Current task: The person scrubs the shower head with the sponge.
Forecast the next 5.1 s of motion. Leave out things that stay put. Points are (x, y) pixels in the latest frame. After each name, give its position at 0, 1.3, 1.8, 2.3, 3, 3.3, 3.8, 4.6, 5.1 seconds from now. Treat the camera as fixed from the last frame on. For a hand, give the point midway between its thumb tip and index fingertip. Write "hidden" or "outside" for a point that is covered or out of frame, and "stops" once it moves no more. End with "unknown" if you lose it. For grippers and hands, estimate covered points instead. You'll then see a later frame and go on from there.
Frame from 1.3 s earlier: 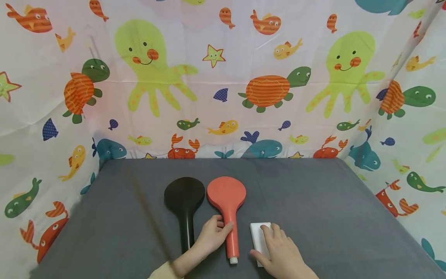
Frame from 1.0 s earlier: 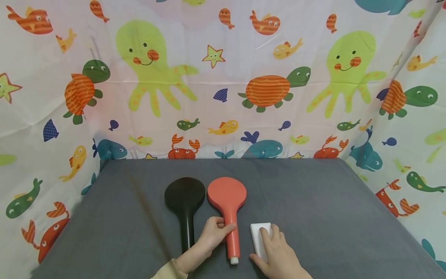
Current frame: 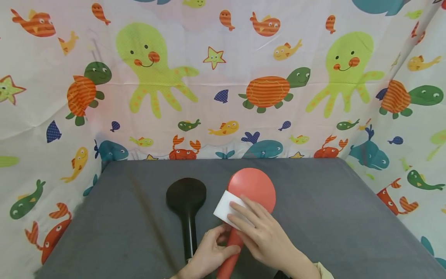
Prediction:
coral red shower head: (249, 200) (250, 208) (245, 195) (247, 201) (239, 197) (249, 203) (238, 192) (238, 194) (240, 203)
white sponge: (233, 211) (270, 166) (233, 215) (276, 165) (265, 186) (277, 170) (240, 216) (242, 206) (271, 179)
left hand: (243, 235) (245, 235) (240, 228) (241, 230) (238, 227) (242, 231) (237, 226) (235, 226) (237, 232)
right hand: (235, 222) (264, 173) (239, 226) (274, 170) (264, 196) (274, 179) (245, 226) (247, 217) (271, 186)

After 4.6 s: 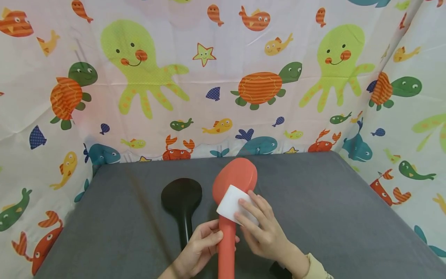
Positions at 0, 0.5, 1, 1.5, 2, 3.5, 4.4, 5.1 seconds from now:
coral red shower head: (233, 194) (235, 202) (237, 202) (233, 197) (246, 208) (242, 201) stops
white sponge: (237, 206) (265, 177) (270, 178) (270, 179) (272, 166) (275, 169) stops
left hand: (231, 226) (233, 232) (235, 230) (233, 227) (235, 235) (230, 228) (224, 224) (223, 222)
right hand: (242, 217) (265, 185) (272, 184) (272, 180) (278, 166) (279, 168) (272, 169) (276, 167)

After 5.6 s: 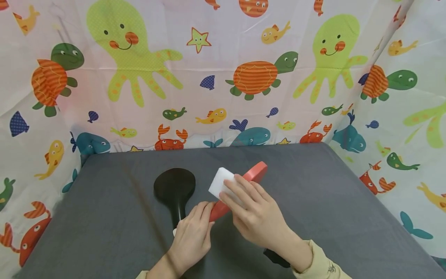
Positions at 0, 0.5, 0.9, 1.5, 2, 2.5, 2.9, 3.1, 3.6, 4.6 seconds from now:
coral red shower head: (231, 198) (230, 199) (228, 199) (237, 188) (240, 188) (234, 187) (229, 195) (230, 203) (232, 198) (224, 191)
white sponge: (227, 187) (244, 172) (234, 181) (224, 197) (279, 159) (262, 176) (225, 187) (224, 184) (248, 168) (249, 181)
left hand: (215, 212) (214, 212) (213, 211) (213, 211) (223, 212) (226, 214) (231, 221) (233, 222) (232, 221) (227, 216)
right hand: (232, 197) (242, 186) (236, 194) (229, 208) (280, 159) (264, 174) (227, 195) (224, 191) (245, 174) (246, 185)

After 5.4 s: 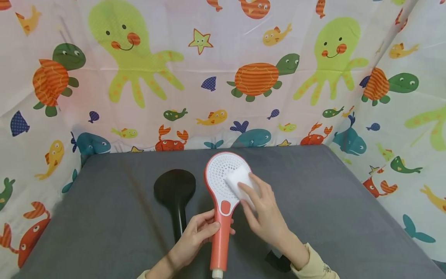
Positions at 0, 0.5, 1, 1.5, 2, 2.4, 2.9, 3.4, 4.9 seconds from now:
coral red shower head: (226, 194) (232, 199) (225, 189) (207, 176) (213, 175) (200, 172) (202, 175) (199, 178) (201, 182)
white sponge: (242, 185) (248, 162) (235, 194) (229, 245) (224, 206) (229, 235) (221, 214) (225, 217) (222, 223)
left hand: (228, 218) (231, 220) (225, 211) (213, 201) (215, 203) (208, 197) (211, 202) stops
right hand: (241, 191) (244, 170) (234, 198) (231, 249) (224, 212) (230, 238) (222, 219) (226, 220) (221, 226)

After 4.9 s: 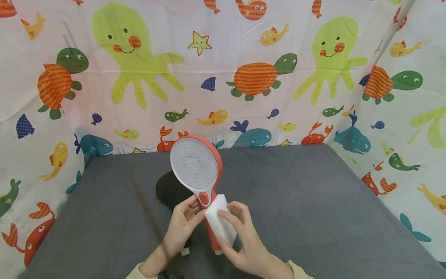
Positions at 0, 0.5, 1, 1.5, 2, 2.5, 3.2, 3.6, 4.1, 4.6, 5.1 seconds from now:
coral red shower head: (201, 181) (205, 185) (197, 179) (208, 185) (188, 176) (203, 177) (202, 179) (187, 177) (200, 179) (194, 180) (187, 177)
white sponge: (222, 221) (225, 206) (217, 233) (224, 198) (222, 232) (215, 199) (216, 198) (208, 235) (212, 195) (216, 218) (221, 222)
left hand: (213, 200) (215, 203) (210, 197) (218, 204) (204, 193) (213, 201) (210, 197) (198, 187) (208, 196) (205, 196) (199, 191)
right hand: (221, 224) (223, 211) (216, 239) (224, 202) (221, 238) (213, 206) (213, 207) (208, 242) (210, 204) (215, 223) (220, 220)

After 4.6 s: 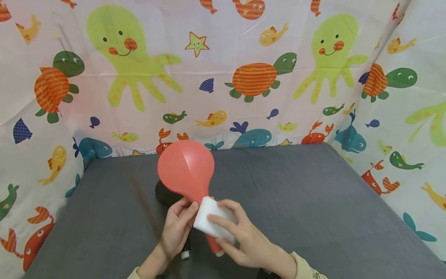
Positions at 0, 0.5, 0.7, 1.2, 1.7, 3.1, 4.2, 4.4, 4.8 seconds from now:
coral red shower head: (192, 183) (186, 180) (190, 181) (189, 180) (204, 188) (203, 191) (226, 196) stops
white sponge: (215, 221) (220, 226) (220, 224) (218, 226) (228, 206) (228, 229) (260, 225) stops
left hand: (204, 199) (198, 194) (200, 196) (199, 197) (210, 206) (210, 205) (230, 200) stops
right hand: (214, 226) (219, 223) (220, 222) (216, 229) (228, 200) (228, 223) (258, 219) (258, 219) (255, 224)

